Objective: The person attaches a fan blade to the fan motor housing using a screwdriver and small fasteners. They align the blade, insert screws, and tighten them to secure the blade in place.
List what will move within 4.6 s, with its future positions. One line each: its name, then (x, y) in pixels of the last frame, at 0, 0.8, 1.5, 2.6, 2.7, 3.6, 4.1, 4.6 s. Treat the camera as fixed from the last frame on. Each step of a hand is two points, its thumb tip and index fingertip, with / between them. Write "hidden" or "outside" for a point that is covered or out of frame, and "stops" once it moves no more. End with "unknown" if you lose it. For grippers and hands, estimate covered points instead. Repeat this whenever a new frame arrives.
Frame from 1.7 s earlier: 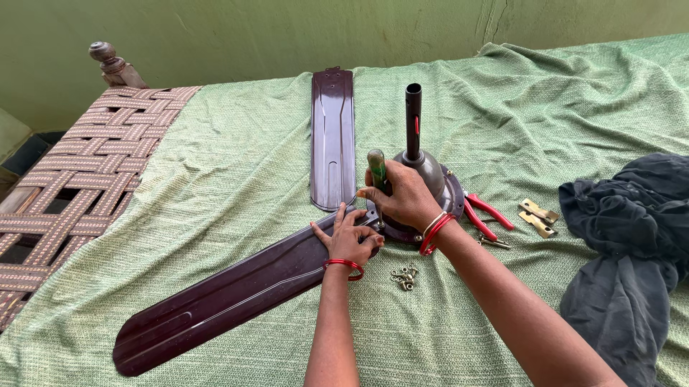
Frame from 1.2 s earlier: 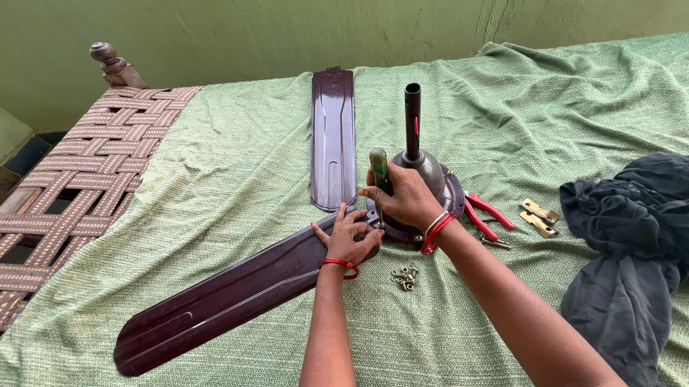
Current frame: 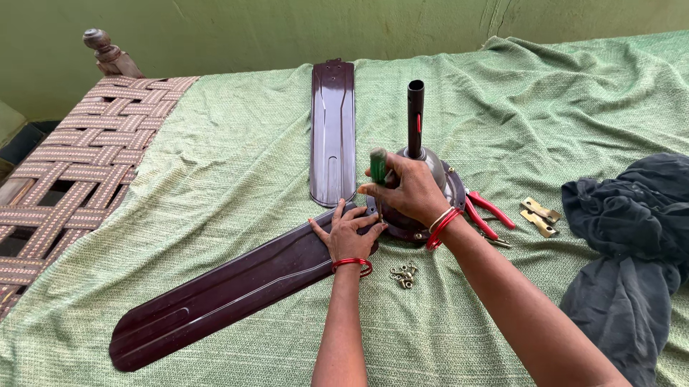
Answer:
right hand: (364, 190)/(377, 172) (367, 191)/(376, 173) (369, 194)/(379, 175) (378, 187)/(370, 174) (374, 190)/(372, 177) (371, 189)/(372, 169) (368, 199)/(376, 182) (380, 193)/(367, 180)

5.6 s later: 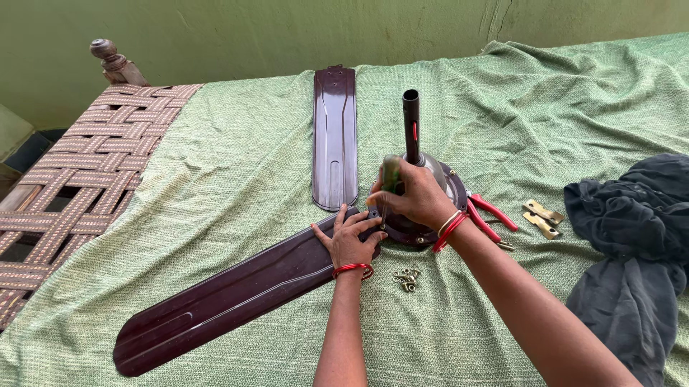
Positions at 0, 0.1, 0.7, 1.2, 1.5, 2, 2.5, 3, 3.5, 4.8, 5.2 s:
green-handled screwdriver: (389, 187) (390, 185) (380, 188) (344, 217) (323, 240) (321, 243) (317, 230) (368, 189) (377, 187) stops
left hand: (388, 237)/(382, 224) (389, 235)/(382, 224) (389, 234)/(381, 228) (388, 233)/(381, 230) (385, 233)/(373, 222) (383, 231)/(365, 211) (382, 226)/(361, 198) (388, 236)/(381, 225) stops
right hand: (371, 198)/(383, 182) (372, 194)/(379, 182) (374, 201)/(389, 182) (367, 207)/(357, 192) (352, 234)/(326, 206) (315, 265)/(289, 235) (316, 249)/(291, 226) (360, 185)/(353, 167) (364, 187)/(376, 161) (364, 190)/(378, 166) (368, 176)/(369, 169)

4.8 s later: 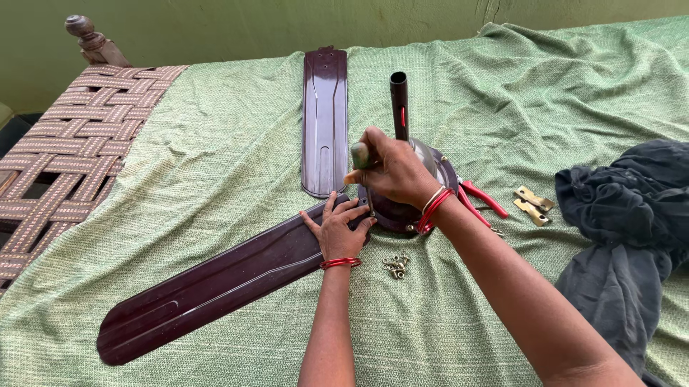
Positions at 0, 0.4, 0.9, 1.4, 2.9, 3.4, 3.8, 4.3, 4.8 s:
green-handled screwdriver: (364, 174) (368, 171) (364, 176) (360, 172) (378, 165) stops
right hand: (351, 177)/(365, 153) (355, 164)/(356, 156) (363, 178)/(358, 151) (347, 184)/(360, 158) (368, 170)/(377, 153) (369, 168)/(365, 159) (369, 173)/(366, 160) (366, 171)/(370, 156) (373, 174)/(366, 161)

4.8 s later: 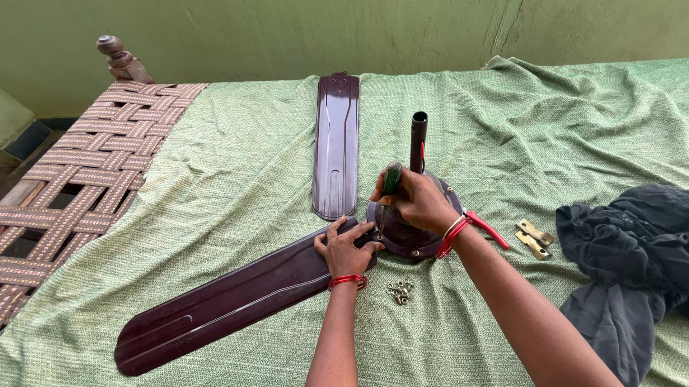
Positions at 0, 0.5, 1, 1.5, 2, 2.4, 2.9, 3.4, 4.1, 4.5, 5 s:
green-handled screwdriver: (390, 192) (373, 197) (366, 203) (376, 195) (399, 195) (369, 197) (370, 197) (377, 193) (378, 197) (377, 199) (392, 199)
right hand: (385, 202)/(379, 190) (369, 202)/(369, 185) (356, 195)/(346, 184) (365, 172)/(363, 179) (387, 168)/(389, 174) (360, 184)/(351, 181) (353, 179)/(356, 180) (361, 172)/(367, 174) (361, 174)/(370, 188) (358, 171)/(366, 191) (381, 168)/(381, 184)

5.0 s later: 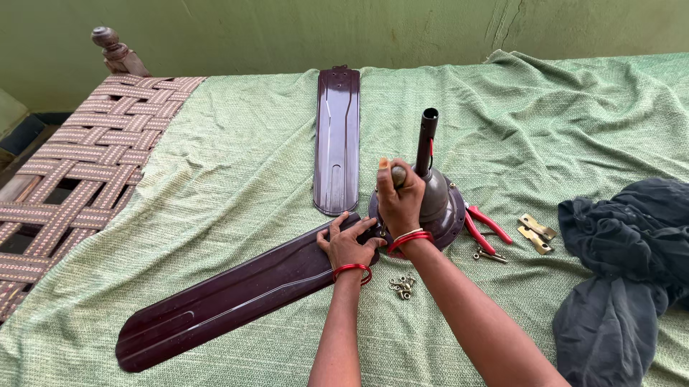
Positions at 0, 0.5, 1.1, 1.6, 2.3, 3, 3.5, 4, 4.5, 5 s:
green-handled screwdriver: (393, 195) (379, 192) (414, 200) (410, 216) (447, 250) (449, 275) (462, 278) stops
right hand: (382, 163)/(382, 179) (360, 165)/(364, 183) (405, 159)/(406, 176) (402, 184)/(402, 178) (443, 232)/(445, 221) (456, 265)/(460, 264) (395, 279)/(390, 277) (389, 253)/(391, 250) (378, 239)/(378, 218) (387, 230)/(381, 222)

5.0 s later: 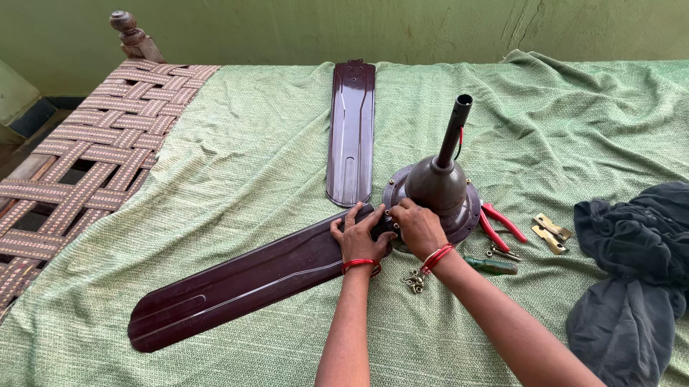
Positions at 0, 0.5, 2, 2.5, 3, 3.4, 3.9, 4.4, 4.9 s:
small metal screw: hidden (420, 274) (431, 244) (389, 213) (374, 200) stops
left hand: (395, 237)/(386, 208) (397, 236)/(387, 208) (398, 235)/(388, 207) (397, 237)/(384, 203) (396, 236)/(377, 198) (396, 237)/(374, 195) (396, 237)/(374, 195) (396, 237)/(374, 196) (394, 235)/(378, 199)
right hand: (400, 223)/(394, 215) (428, 264)/(422, 268) (424, 248)/(427, 242) (397, 215)/(392, 209) (383, 206)/(378, 197) (384, 207)/(385, 204) stops

